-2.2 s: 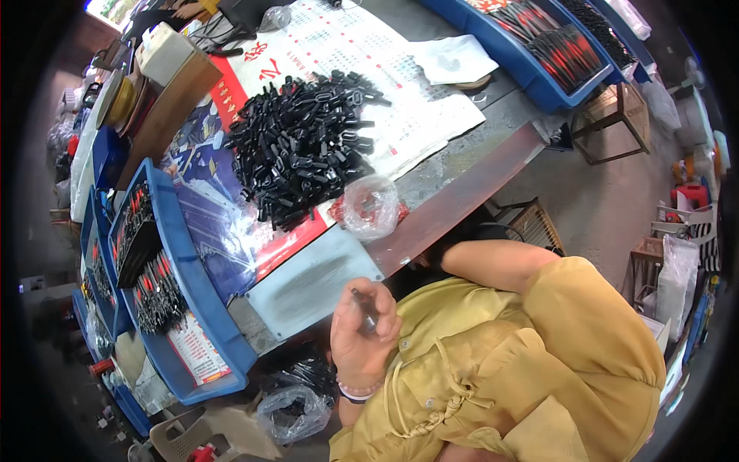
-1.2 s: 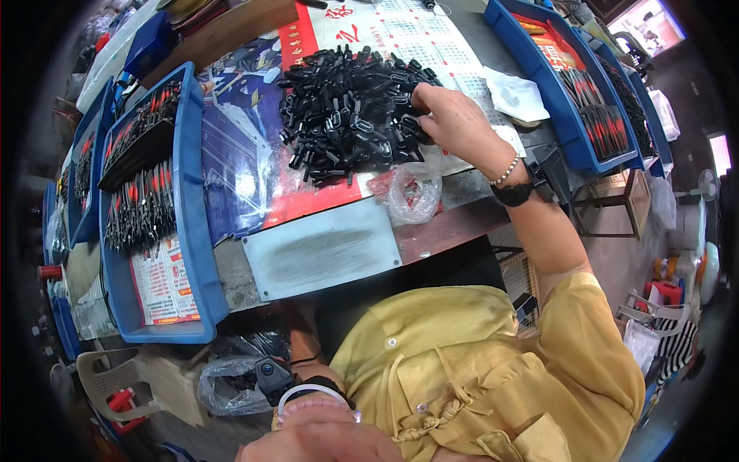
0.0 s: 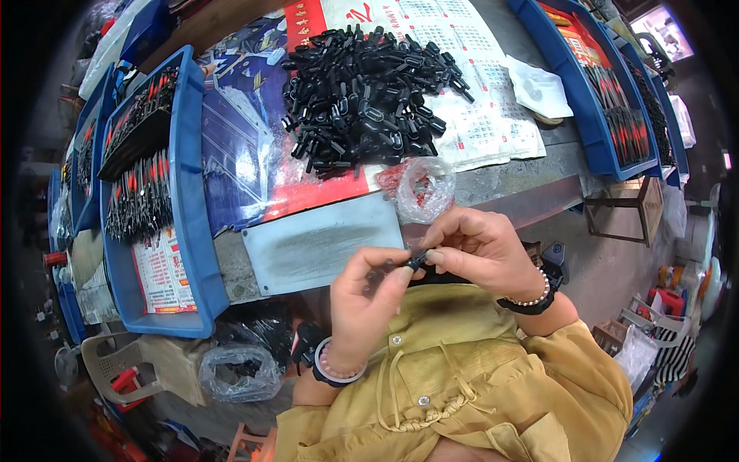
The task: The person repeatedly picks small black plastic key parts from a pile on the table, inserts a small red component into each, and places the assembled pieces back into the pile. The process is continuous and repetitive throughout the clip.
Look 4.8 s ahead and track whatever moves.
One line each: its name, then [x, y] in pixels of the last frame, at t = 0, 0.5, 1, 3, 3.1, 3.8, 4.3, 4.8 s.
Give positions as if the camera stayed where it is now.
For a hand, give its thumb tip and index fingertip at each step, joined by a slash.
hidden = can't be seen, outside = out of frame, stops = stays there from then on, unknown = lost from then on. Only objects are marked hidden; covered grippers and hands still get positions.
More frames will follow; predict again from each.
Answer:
bunch of black plastic key parts: [376, 275] [392, 302] [359, 309] [401, 310] [400, 309] [331, 267] [349, 275] [367, 282]
black plastic key part: [416, 261] [408, 288] [376, 300] [430, 285] [429, 283] [368, 239] [396, 243] [373, 235]
small red ring: hidden hidden hidden [436, 269] [434, 267] [369, 231] [396, 243] hidden
left hand: [404, 273]/[405, 255] [410, 296]/[411, 269] [365, 305]/[391, 288] [428, 299]/[417, 269] [427, 299]/[416, 269] [361, 263]/[352, 231] [385, 251]/[389, 218] [382, 236]/[404, 235]
right hand: [437, 259]/[427, 248] [434, 247]/[437, 245] [424, 195]/[425, 190] [440, 279]/[444, 269] [440, 277]/[445, 268] [390, 240]/[383, 227] [423, 249]/[413, 237] [493, 238]/[465, 207]

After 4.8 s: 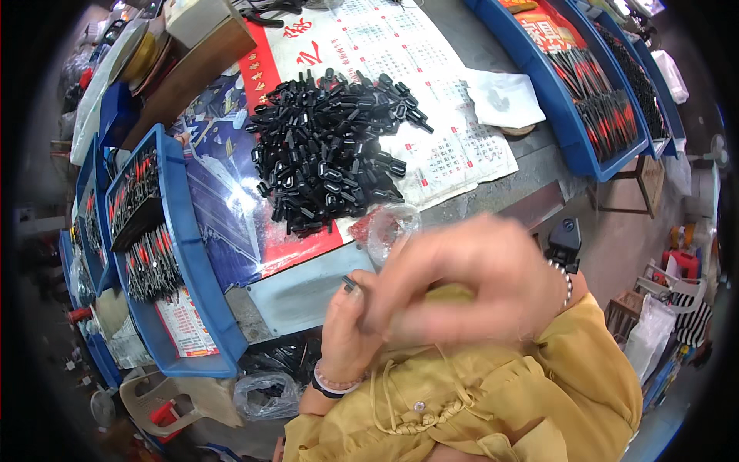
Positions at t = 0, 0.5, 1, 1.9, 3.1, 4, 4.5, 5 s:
bunch of black plastic key parts: [350, 328] [364, 332] [370, 322] [371, 324] [351, 313] [360, 306] [368, 327] [372, 336]
black plastic key part: hidden hidden [397, 168] [394, 300] [381, 298] [389, 282] [391, 301] [391, 311]
left hand: [357, 286]/[377, 280] [354, 299]/[370, 308] [365, 290]/[384, 285] [391, 309]/[384, 291] [372, 309]/[382, 285] [383, 296]/[382, 273] [393, 315]/[384, 288] [395, 324]/[382, 295]
right hand: [401, 332]/[377, 311] [386, 345]/[364, 333] [408, 170]/[406, 155] [402, 299]/[402, 293] [398, 239]/[388, 221] [397, 254]/[390, 252] [403, 293]/[400, 286] [404, 307]/[401, 301]

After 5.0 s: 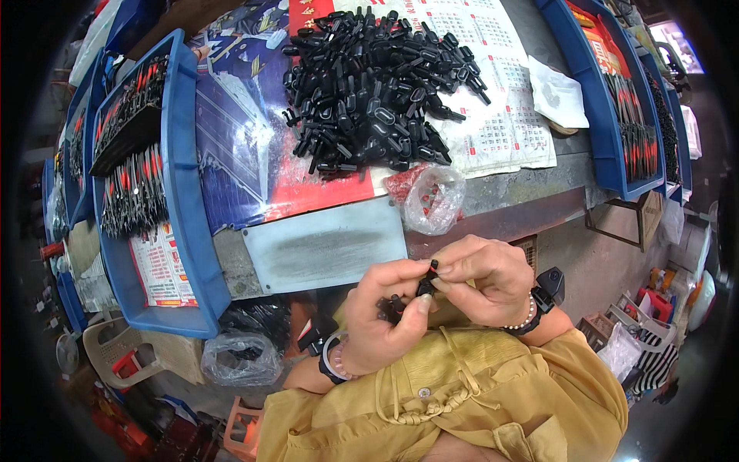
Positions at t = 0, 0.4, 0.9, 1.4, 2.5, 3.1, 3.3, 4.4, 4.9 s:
bunch of black plastic key parts: [390, 308] [381, 301] [376, 298] [365, 291] [244, 352] hidden hidden hidden hidden
black plastic key part: [426, 282] [423, 272] [418, 275] [407, 278] hidden hidden hidden hidden hidden
small red ring: [433, 270] [427, 262] [419, 274] [408, 277] hidden hidden hidden hidden hidden
left hand: [425, 297]/[418, 263] [414, 294]/[409, 258] [407, 290]/[403, 267] [393, 285]/[392, 271] [216, 375]/[234, 355] [209, 394]/[206, 382] [194, 410]/[193, 397] [446, 206]/[438, 158] [432, 143]/[407, 91]
right hand: [441, 280]/[443, 272] [447, 272]/[446, 261] [436, 282]/[432, 273] [427, 260]/[422, 251] [351, 333]/[348, 324] [381, 335]/[374, 321] [407, 322]/[399, 310] [470, 174]/[477, 158] [468, 165]/[465, 143]

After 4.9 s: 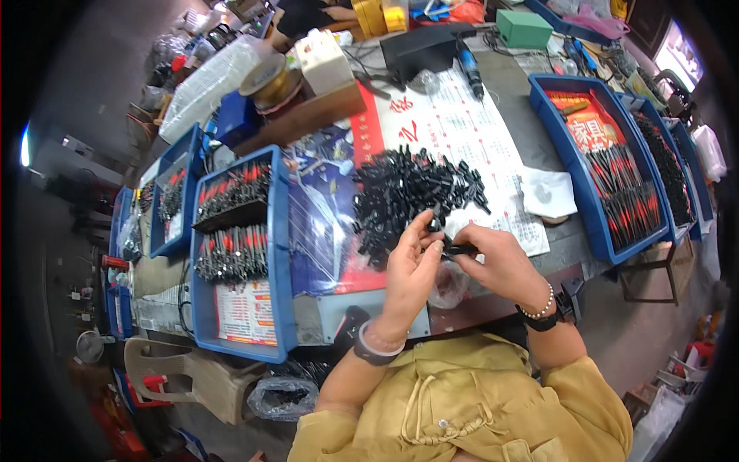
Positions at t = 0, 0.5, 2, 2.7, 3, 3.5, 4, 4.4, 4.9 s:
black plastic key part: [457, 249] [453, 321] [433, 315] [434, 318] [434, 324] [434, 327] [429, 322] [427, 321] [421, 326]
small red ring: hidden hidden hidden hidden hidden [438, 318] [431, 316] [429, 317] [421, 327]
left hand: [439, 247]/[426, 214] [452, 324]/[458, 302] [426, 325]/[433, 314] [429, 329]/[428, 316] [431, 334]/[427, 313] [433, 339]/[429, 316] [427, 336]/[422, 315] [425, 335]/[419, 316] [416, 337]/[421, 311]
right hand: [462, 259]/[461, 245] [460, 327]/[453, 310] [450, 285]/[446, 284] [447, 307]/[439, 302] [446, 315]/[440, 308] [443, 324]/[446, 318] [439, 323]/[440, 315] [440, 323]/[438, 317] [464, 258]/[464, 249]

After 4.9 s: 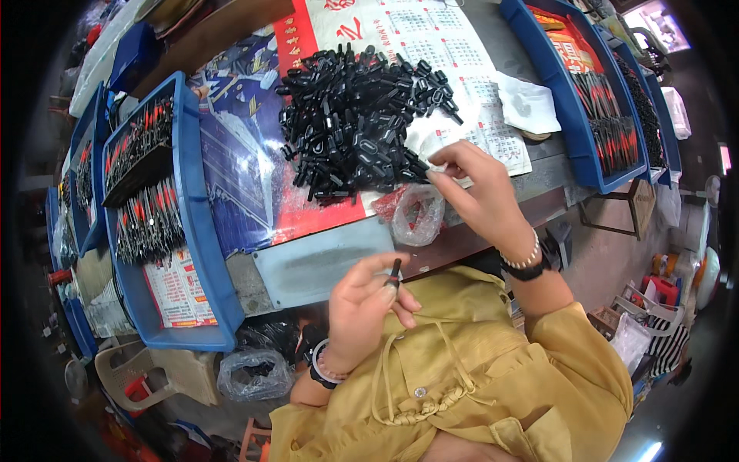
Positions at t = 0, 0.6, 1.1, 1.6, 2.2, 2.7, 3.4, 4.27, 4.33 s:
black plastic key part: [394, 276] [363, 274] [381, 279] [367, 279] hidden hidden hidden hidden hidden
black plastic key part: [432, 169] [441, 180] [415, 275] [392, 275] [390, 275] [409, 269] stops
left hand: [390, 291]/[390, 254] [384, 287]/[387, 274] [406, 285]/[407, 263] [391, 286]/[399, 268] [388, 286]/[397, 273] [404, 284]/[405, 263] [405, 276]/[404, 260] [404, 280]/[397, 264] [406, 283]/[398, 266]
right hand: [439, 181]/[437, 168] [441, 198]/[436, 178] [426, 283]/[411, 268] [422, 223]/[421, 216] [425, 219]/[418, 209] [414, 232]/[408, 230] [432, 208]/[421, 205] [420, 248]/[408, 241] [421, 249]/[409, 243]

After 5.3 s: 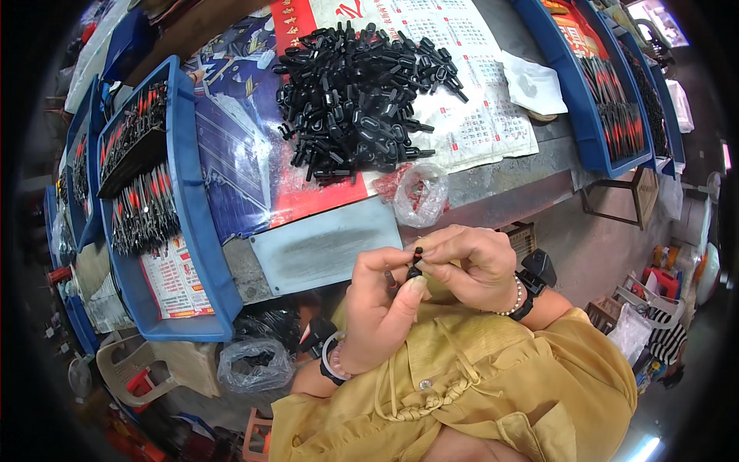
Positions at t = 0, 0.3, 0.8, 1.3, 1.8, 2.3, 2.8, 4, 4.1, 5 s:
black plastic key part: [415, 264] [417, 262] [416, 259] [400, 258] [399, 288] hidden hidden hidden hidden hidden
black plastic key part: hidden hidden [421, 151] [420, 153] [450, 148] [418, 256] [402, 251] [419, 228] [419, 229] [415, 253]
left hand: [417, 282]/[403, 254] [419, 281]/[406, 251] [414, 280]/[402, 260] [396, 262]/[407, 242] [397, 254]/[405, 254] [412, 267]/[418, 247] [391, 259]/[410, 247] [409, 244]/[409, 228] [407, 246]/[407, 229] [415, 271]/[399, 242]
right hand: [429, 262]/[428, 256] [440, 254]/[439, 241] [431, 269]/[432, 259] [429, 159]/[427, 146] [456, 156]/[455, 140] [442, 252]/[432, 241] [424, 190]/[425, 188] [431, 204]/[426, 203] [430, 207]/[424, 205] [425, 258]/[426, 245]

